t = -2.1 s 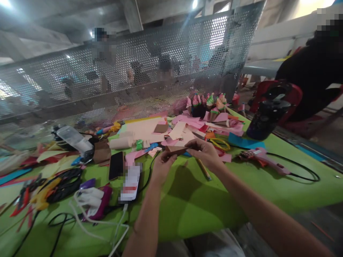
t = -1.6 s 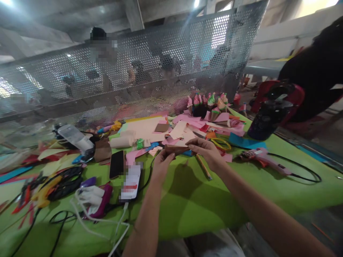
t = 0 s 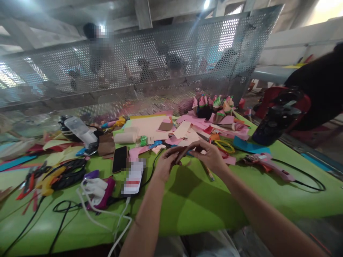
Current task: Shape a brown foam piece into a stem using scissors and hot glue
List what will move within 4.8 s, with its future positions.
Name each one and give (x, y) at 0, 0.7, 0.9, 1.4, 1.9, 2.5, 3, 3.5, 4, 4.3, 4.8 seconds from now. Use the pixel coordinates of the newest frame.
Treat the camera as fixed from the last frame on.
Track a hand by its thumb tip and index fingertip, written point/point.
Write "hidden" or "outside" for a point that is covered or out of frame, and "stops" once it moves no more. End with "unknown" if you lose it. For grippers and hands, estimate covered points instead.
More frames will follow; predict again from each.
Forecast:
left hand: (181, 154)/(182, 149) (181, 156)/(187, 147) (187, 156)/(188, 151) (186, 155)/(187, 149) (185, 154)/(187, 148) (187, 159)/(189, 148) (182, 156)/(186, 146) (185, 154)/(188, 150) (190, 157)/(189, 149) (189, 156)/(188, 150) (189, 158)/(187, 147)

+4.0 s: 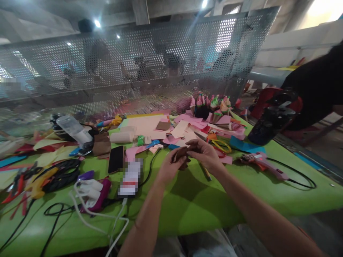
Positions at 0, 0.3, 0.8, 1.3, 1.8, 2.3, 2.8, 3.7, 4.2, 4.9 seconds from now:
brown foam piece: (181, 153) (181, 153) (182, 154) (180, 155) (181, 143) (180, 146) stops
left hand: (188, 157)/(187, 149) (187, 156)/(185, 149) (187, 158)/(184, 147) (184, 155)/(179, 145) (182, 152)/(178, 150) (181, 152)/(179, 155) (178, 152)/(177, 154) (178, 150)/(176, 151) (180, 152)/(177, 153) (178, 150)/(175, 154)
right hand: (186, 153)/(187, 145) (188, 150)/(188, 148) (187, 151)/(189, 152) (187, 151)/(189, 152) (192, 146)/(195, 148) (189, 149)/(190, 147) (188, 151)/(187, 147) (188, 150)/(190, 146) (188, 151)/(189, 150) (188, 151)/(189, 152)

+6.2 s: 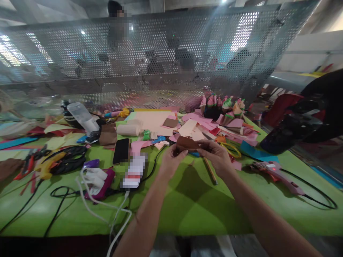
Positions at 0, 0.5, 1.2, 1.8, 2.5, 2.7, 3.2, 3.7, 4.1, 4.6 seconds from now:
brown foam piece: (188, 143) (185, 146) (187, 146) (187, 143) (195, 154) (193, 155) (190, 156) (189, 156) (189, 156) (185, 149)
left hand: (189, 151)/(186, 152) (190, 150)/(189, 149) (185, 147)/(185, 150) (185, 146)/(184, 150) (182, 145)/(182, 148) (197, 155)/(199, 152) (195, 162)/(195, 158) (194, 164)/(191, 161) (193, 163)/(192, 154) (191, 153)/(183, 145)
right hand: (197, 151)/(196, 144) (198, 150)/(193, 146) (197, 150)/(191, 147) (199, 147)/(199, 146) (201, 147)/(199, 146) (196, 151)/(195, 150) (195, 151)/(195, 150) (194, 152)/(194, 151) (195, 152)/(196, 151) (198, 149)/(202, 149)

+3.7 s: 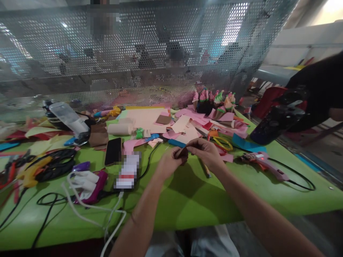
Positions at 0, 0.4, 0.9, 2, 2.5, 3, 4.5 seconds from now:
brown foam piece: (182, 153) (182, 152) (178, 146) (180, 142) (178, 140) stops
left hand: (187, 160)/(185, 157) (187, 160)/(185, 150) (183, 150)/(176, 142) (184, 149)/(181, 148) (181, 146)/(178, 147) (179, 147)/(177, 146) (183, 147)/(179, 149)
right hand: (186, 149)/(187, 147) (187, 149)/(189, 147) (190, 145)/(194, 144) (190, 143)/(193, 141) (193, 141)/(193, 141) (189, 145)/(190, 142) (189, 145)/(190, 143)

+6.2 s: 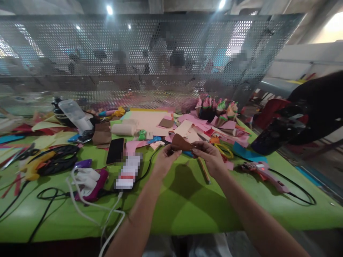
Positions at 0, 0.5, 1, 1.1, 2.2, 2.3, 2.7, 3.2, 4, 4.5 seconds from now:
brown foam piece: (181, 143) (180, 145) (182, 144) (182, 144) (180, 143) (181, 143) (182, 143) (185, 147) (186, 153) (192, 148)
left hand: (185, 151)/(181, 150) (187, 153)/(182, 153) (184, 151)/(178, 153) (183, 151)/(178, 153) (182, 150)/(179, 147) (181, 150)/(177, 142) (187, 153)/(182, 150) (181, 152)/(183, 151) (189, 153)/(190, 152) (185, 152)/(184, 157)
right hand: (193, 150)/(192, 146) (190, 151)/(190, 146) (191, 150)/(192, 146) (191, 150)/(192, 145) (189, 154)/(190, 146) (186, 158)/(186, 149) (183, 160)/(184, 149) (191, 155)/(192, 138) (191, 150)/(193, 151) (197, 146)/(197, 147)

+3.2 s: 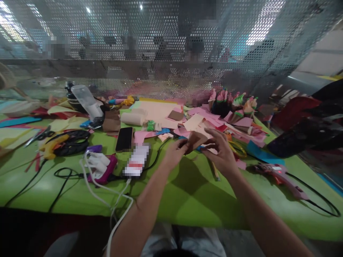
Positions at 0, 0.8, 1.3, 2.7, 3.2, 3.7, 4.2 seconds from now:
brown foam piece: (195, 141) (196, 146) (204, 142) (201, 142) (202, 143) (203, 144) (200, 149)
left hand: (191, 145)/(193, 144) (200, 147)/(200, 146) (195, 145)/(194, 151) (196, 148)/(199, 140) (194, 151)/(196, 138) (197, 147)/(199, 150) (199, 151)/(201, 154)
right hand: (201, 149)/(204, 132) (202, 144)/(204, 145) (209, 140)/(210, 141) (203, 143)/(202, 143) (208, 139)/(205, 145) (207, 140)/(205, 146) unknown

